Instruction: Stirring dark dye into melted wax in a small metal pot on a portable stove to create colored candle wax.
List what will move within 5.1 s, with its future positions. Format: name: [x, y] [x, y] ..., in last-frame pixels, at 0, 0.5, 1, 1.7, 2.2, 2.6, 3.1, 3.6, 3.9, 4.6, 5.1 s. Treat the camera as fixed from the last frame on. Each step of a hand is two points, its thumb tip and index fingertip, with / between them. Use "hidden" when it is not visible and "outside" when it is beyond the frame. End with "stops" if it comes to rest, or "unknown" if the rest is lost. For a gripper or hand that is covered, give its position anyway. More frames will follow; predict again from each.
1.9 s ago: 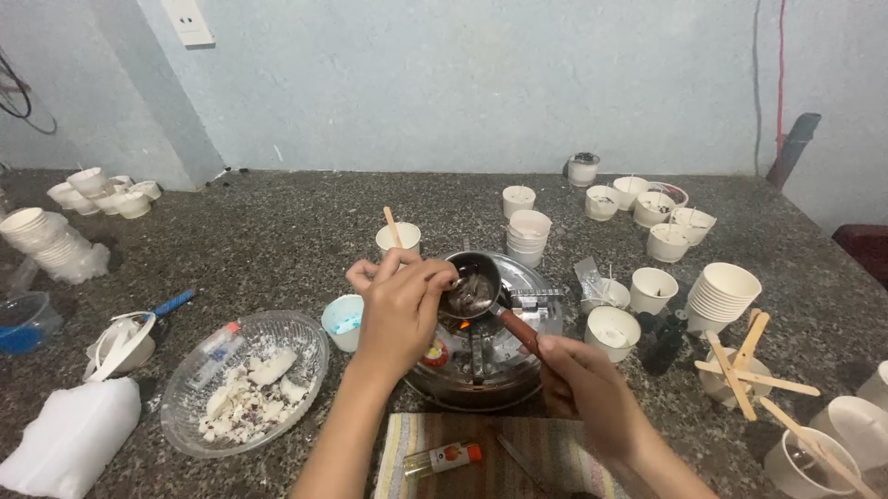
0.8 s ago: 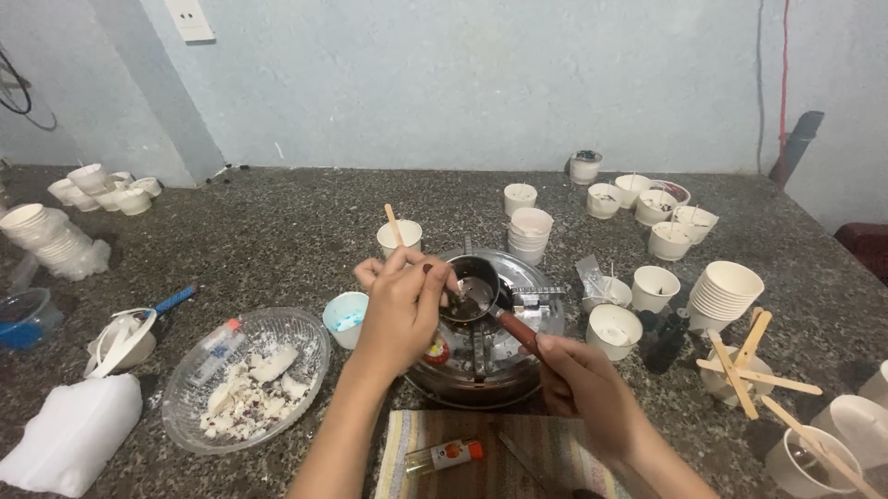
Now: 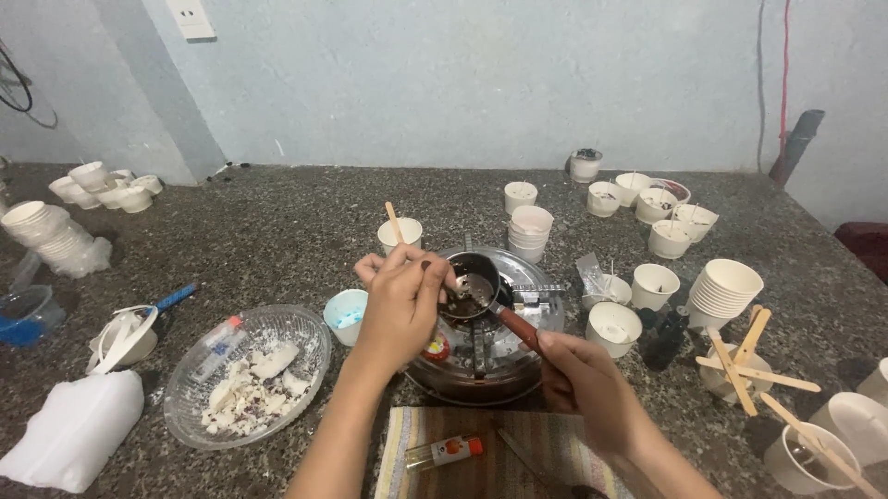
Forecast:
left hand: [441, 264]/[456, 292] [442, 266]/[458, 275] [437, 262]/[452, 292] [437, 266]/[445, 288] [450, 268]/[467, 271] [436, 265]/[444, 286] [443, 266]/[461, 289] [442, 265]/[456, 278] [439, 266]/[448, 290] [448, 269]/[466, 286] [452, 272]/[464, 269]
right hand: [543, 338]/[552, 377] [543, 337]/[558, 380] [545, 336]/[558, 376] [545, 335]/[543, 369] [546, 335]/[520, 357] [544, 336]/[543, 373] [547, 337]/[555, 374] [547, 336]/[525, 359] [546, 336]/[557, 374] [546, 335]/[560, 374] [543, 338]/[551, 373]

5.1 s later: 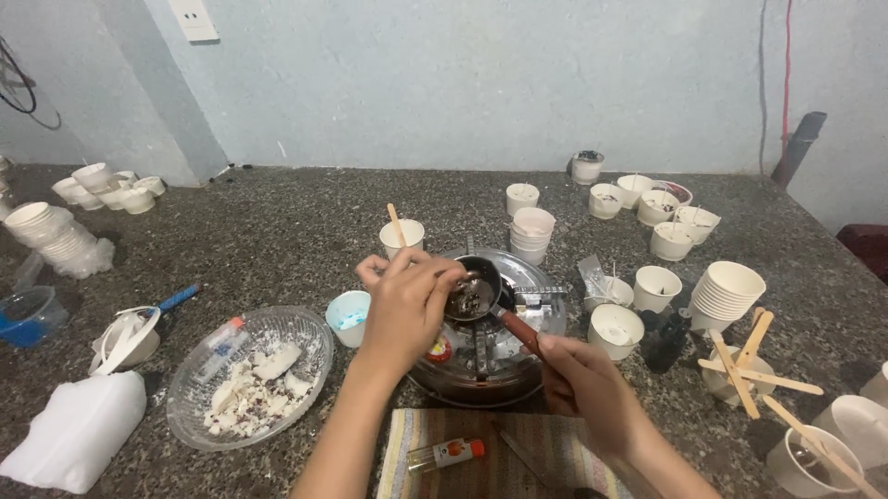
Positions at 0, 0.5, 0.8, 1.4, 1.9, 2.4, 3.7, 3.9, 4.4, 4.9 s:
right hand: [545, 340]/[552, 375] [548, 339]/[562, 379] [548, 337]/[564, 378] [548, 334]/[563, 375] [551, 330]/[530, 354] [552, 332]/[527, 353] [544, 343]/[549, 368] [547, 340]/[541, 363] [556, 329]/[538, 364] [553, 330]/[564, 380]

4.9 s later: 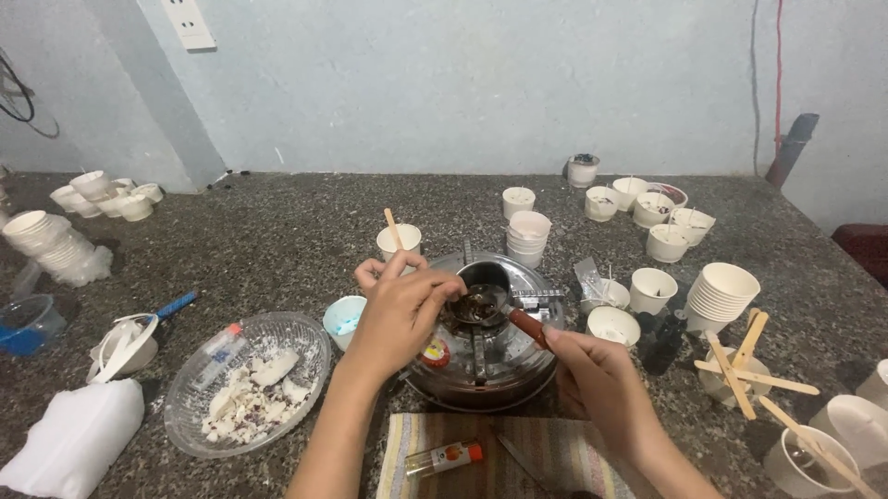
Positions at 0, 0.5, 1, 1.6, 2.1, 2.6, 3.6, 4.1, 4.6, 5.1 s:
small stirring spoon: [468, 295] [469, 293] [460, 288] [464, 283] [462, 284] [457, 289] [445, 294] stops
left hand: [450, 285]/[468, 291] [456, 291]/[469, 290] [450, 283]/[462, 281] [455, 279]/[458, 274] [443, 271]/[458, 278] [449, 278]/[461, 279] [430, 262]/[447, 295] [436, 263]/[452, 286] [436, 262]/[453, 291] [444, 273]/[454, 278]
right hand: [549, 333]/[561, 383] [554, 326]/[565, 375] [558, 328]/[551, 367] [549, 335]/[526, 362] [546, 335]/[527, 359] [550, 338]/[549, 377] [544, 338]/[562, 377] stops

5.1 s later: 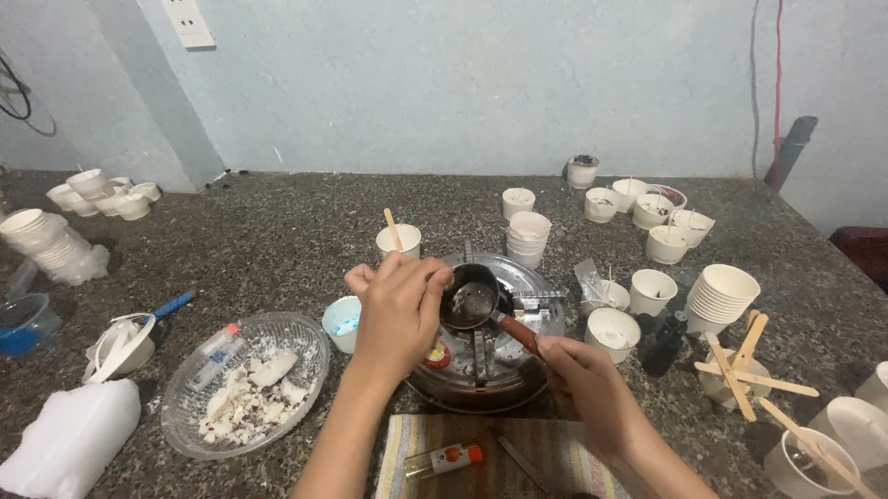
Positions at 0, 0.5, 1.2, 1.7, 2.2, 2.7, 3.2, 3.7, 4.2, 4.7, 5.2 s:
left hand: [445, 272]/[454, 278] [436, 263]/[453, 295] [433, 263]/[450, 287] [441, 269]/[452, 297] [448, 275]/[460, 296] [443, 273]/[448, 297] [449, 281]/[453, 302] [433, 265]/[446, 293] [435, 271]/[445, 289] [450, 278]/[452, 299] [443, 276]/[452, 296]

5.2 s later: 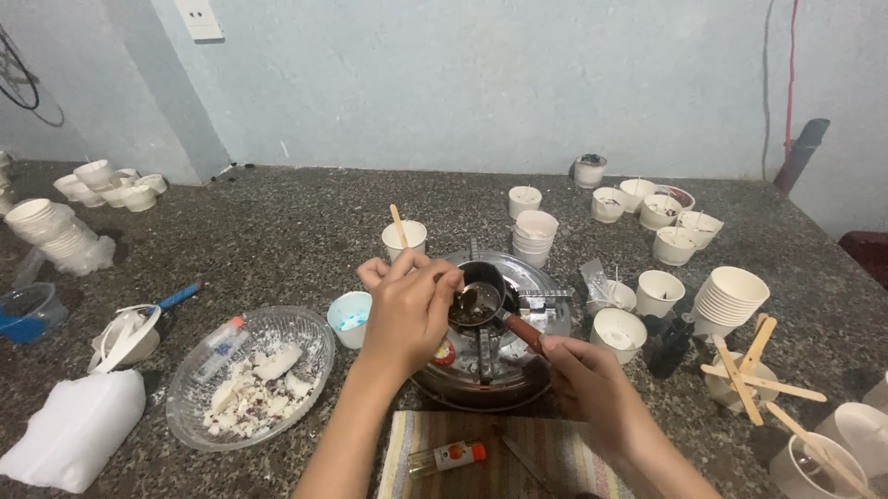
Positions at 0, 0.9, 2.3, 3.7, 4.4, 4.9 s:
left hand: [452, 274]/[460, 294] [452, 275]/[464, 289] [439, 258]/[460, 288] [431, 252]/[453, 283] stops

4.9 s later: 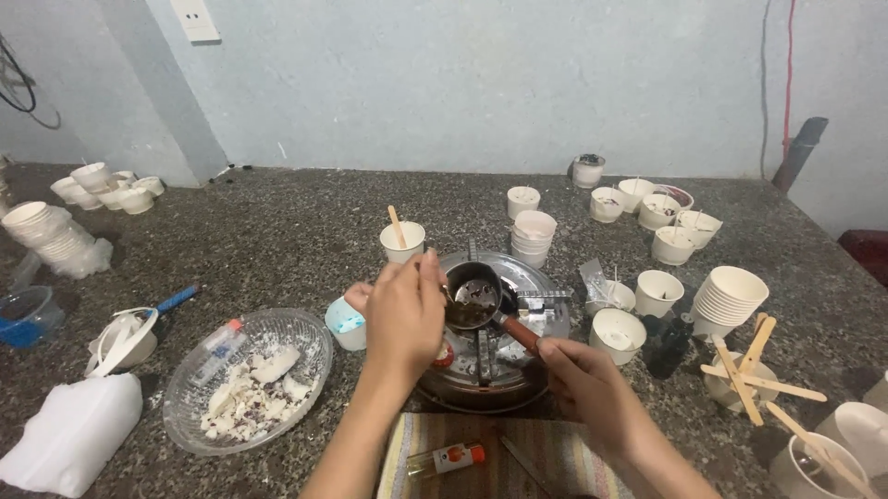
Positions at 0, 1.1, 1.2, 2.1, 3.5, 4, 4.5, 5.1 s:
left hand: [429, 258]/[449, 297] [419, 251]/[446, 270] [430, 261]/[450, 281] [428, 256]/[450, 293] [440, 264]/[454, 299] [421, 254]/[448, 270] [430, 255]/[459, 274] [435, 260]/[456, 293]

